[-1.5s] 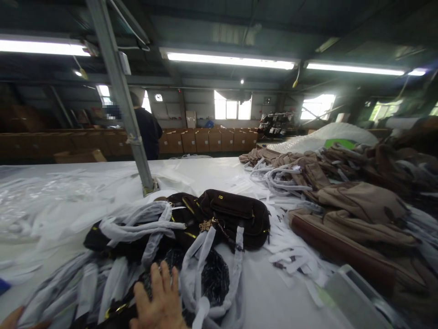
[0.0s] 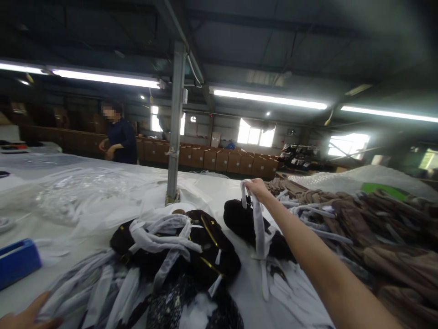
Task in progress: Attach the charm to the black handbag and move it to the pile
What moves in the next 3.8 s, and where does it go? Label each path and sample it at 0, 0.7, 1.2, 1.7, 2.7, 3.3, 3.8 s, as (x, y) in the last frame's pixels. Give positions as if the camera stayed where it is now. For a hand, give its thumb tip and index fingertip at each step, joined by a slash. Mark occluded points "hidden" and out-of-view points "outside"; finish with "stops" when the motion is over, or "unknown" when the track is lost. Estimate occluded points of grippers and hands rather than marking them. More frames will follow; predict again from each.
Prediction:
black handbag with charm and white-wrapped handles: (255, 228) (193, 210) (198, 215) stops
right hand: (243, 181)/(244, 185) (179, 190)/(179, 199) (133, 307)/(131, 312) (121, 326)/(125, 317) unknown

